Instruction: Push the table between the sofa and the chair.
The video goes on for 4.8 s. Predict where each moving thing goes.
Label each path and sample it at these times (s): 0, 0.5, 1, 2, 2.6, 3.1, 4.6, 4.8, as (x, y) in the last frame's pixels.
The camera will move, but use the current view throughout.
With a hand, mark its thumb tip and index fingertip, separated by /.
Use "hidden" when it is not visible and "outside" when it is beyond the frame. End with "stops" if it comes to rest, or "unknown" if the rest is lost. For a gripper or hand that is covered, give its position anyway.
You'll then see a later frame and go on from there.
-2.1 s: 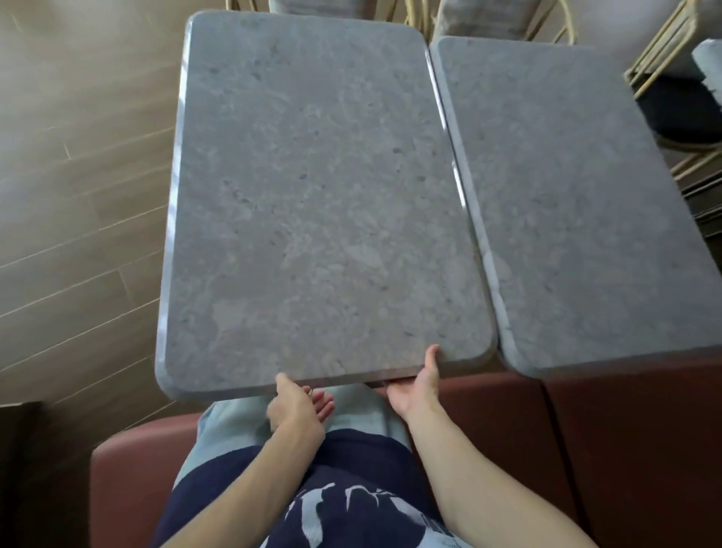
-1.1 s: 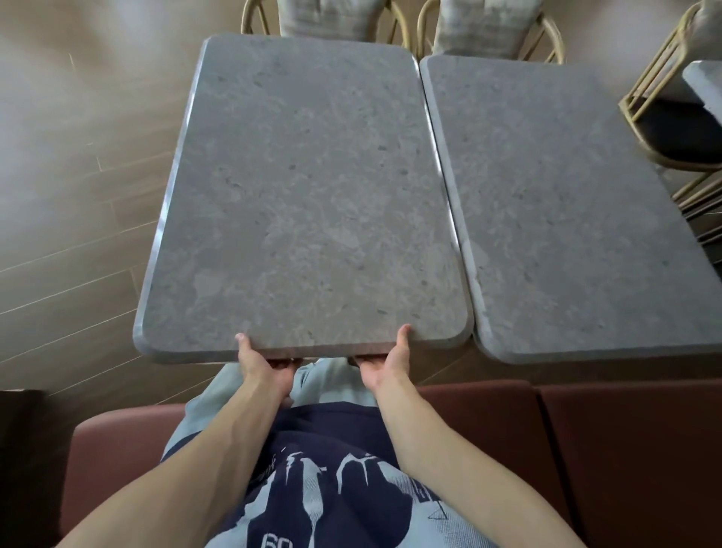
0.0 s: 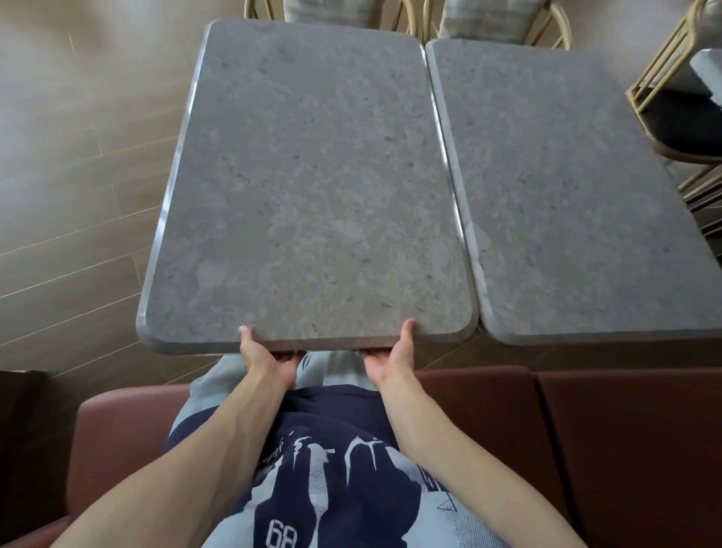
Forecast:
grey stone-top table: (311, 181) (314, 176) (323, 159) (323, 159) (323, 159) (323, 159) hidden hidden
left hand: (252, 320)/(278, 321) (251, 318)/(277, 321) (264, 317)/(265, 329) (193, 132)/(204, 135) outside outside outside outside
right hand: (407, 313)/(380, 324) (408, 315)/(380, 320) (379, 315)/(377, 322) (230, 146)/(222, 138) outside outside outside outside

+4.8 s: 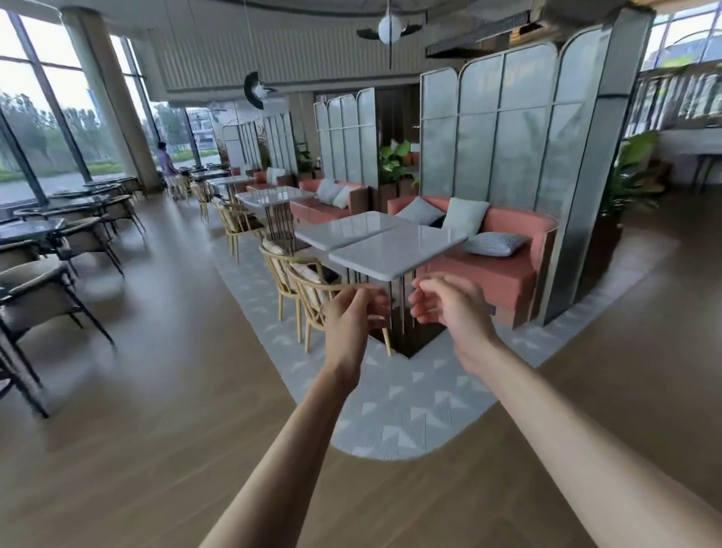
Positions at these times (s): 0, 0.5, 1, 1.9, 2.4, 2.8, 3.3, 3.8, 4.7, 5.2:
left hand: (368, 295)/(385, 297) (396, 231)/(403, 232) (395, 234)/(399, 234) (392, 260)/(384, 260) (393, 264)/(382, 265) (393, 265)/(383, 267) (393, 265)/(383, 267) (391, 265)/(382, 267) (379, 263)/(371, 264) (378, 263)/(371, 264)
right hand: (423, 283)/(412, 288) (438, 222)/(433, 225) (435, 223)/(433, 224) (409, 252)/(407, 253) (404, 262)/(400, 259) (405, 262)/(401, 259) (405, 261)/(401, 259) (404, 262)/(400, 260) (394, 261)/(391, 259) (393, 260)/(391, 258)

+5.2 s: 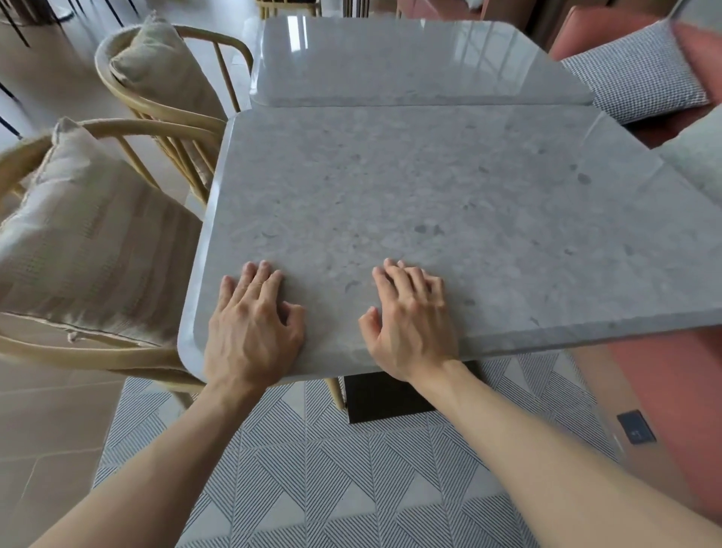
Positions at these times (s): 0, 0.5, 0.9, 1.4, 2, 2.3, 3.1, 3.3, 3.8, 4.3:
grey stone-top table: (434, 212) (458, 218) (458, 218) (458, 218) (458, 218) (458, 218) (458, 218) (458, 218) (490, 213) (475, 226)
left hand: (286, 303)/(274, 276) (297, 317)/(277, 300) (597, 234)/(579, 253) unknown
right hand: (374, 309)/(384, 276) (382, 328)/(396, 321) outside unknown

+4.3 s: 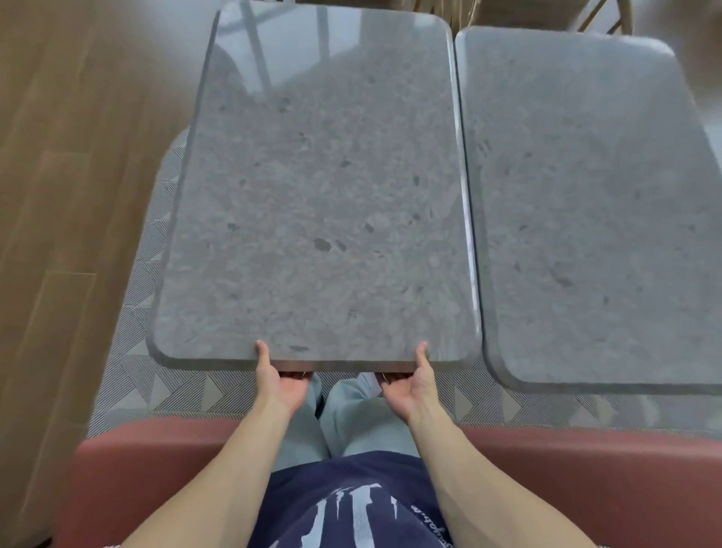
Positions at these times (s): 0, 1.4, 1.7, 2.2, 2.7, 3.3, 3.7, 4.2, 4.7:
grey stone-top table: (325, 186) (323, 196) (323, 194) (326, 197) (352, 185) (352, 185) (352, 185) (352, 185) hidden
left hand: (265, 334)/(292, 338) (268, 354)/(295, 360) (266, 357)/(295, 362) (267, 358)/(284, 372) (195, 253)/(199, 256) outside outside outside outside
right hand: (416, 338)/(391, 345) (419, 361)/(392, 364) (420, 364)/(392, 368) (411, 369)/(401, 379) (251, 266)/(241, 273) outside outside outside outside

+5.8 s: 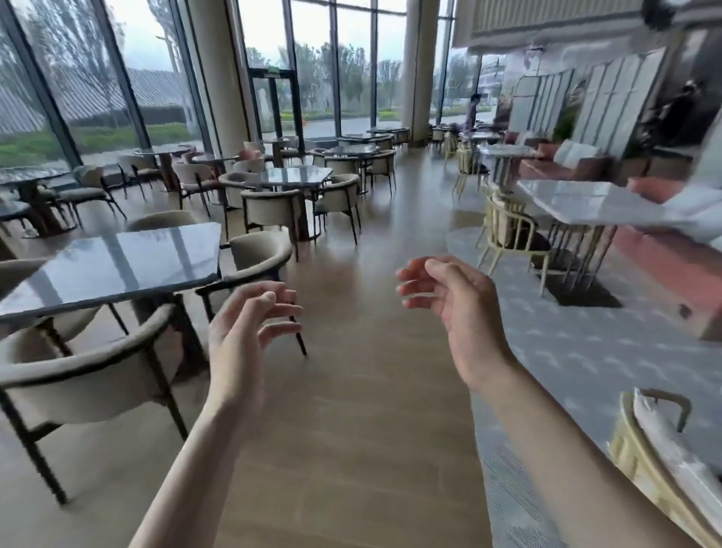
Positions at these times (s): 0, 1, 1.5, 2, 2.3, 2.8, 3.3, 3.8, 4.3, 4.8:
left hand: (274, 293)/(291, 284) (378, 164)/(383, 163) (481, 140)/(484, 140) (561, 152)/(565, 151) (584, 155)/(587, 155) (592, 177)/(595, 179) (581, 199)/(578, 203) (574, 214)/(568, 214) (574, 215)/(567, 214) (561, 211)/(555, 211)
right hand: (428, 262)/(406, 266) (429, 162)/(422, 163) (511, 139)/(504, 139) (598, 147)/(591, 146) (612, 149)/(606, 149) (621, 166)/(617, 167) (602, 201)/(601, 201) (589, 218)/(589, 216) (591, 218)/(590, 216) (577, 215)/(577, 213)

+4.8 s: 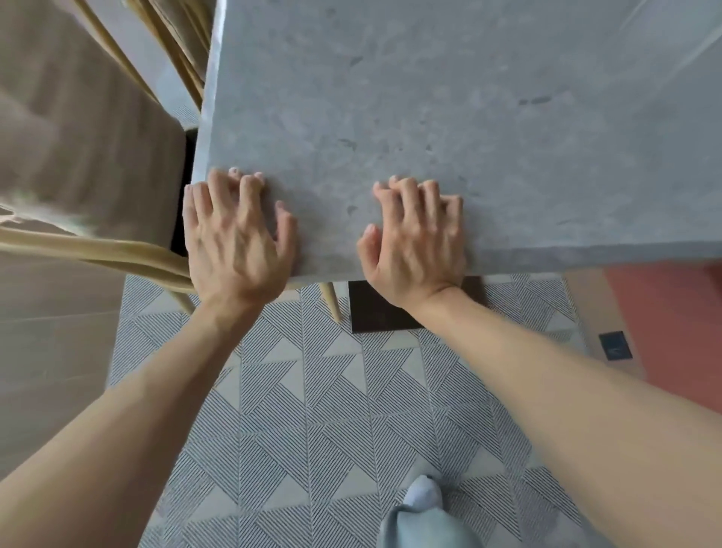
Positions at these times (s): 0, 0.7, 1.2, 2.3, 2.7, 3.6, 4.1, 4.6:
grey stone-top table: (496, 96) (498, 110) (499, 121) (499, 121) (499, 121) (499, 121) (486, 143) (494, 131)
left hand: (276, 202)/(250, 188) (274, 208)/(246, 184) (367, 55)/(325, 64) unknown
right hand: (374, 226)/(386, 194) (374, 225)/(388, 194) (619, 154)/(604, 147) unknown

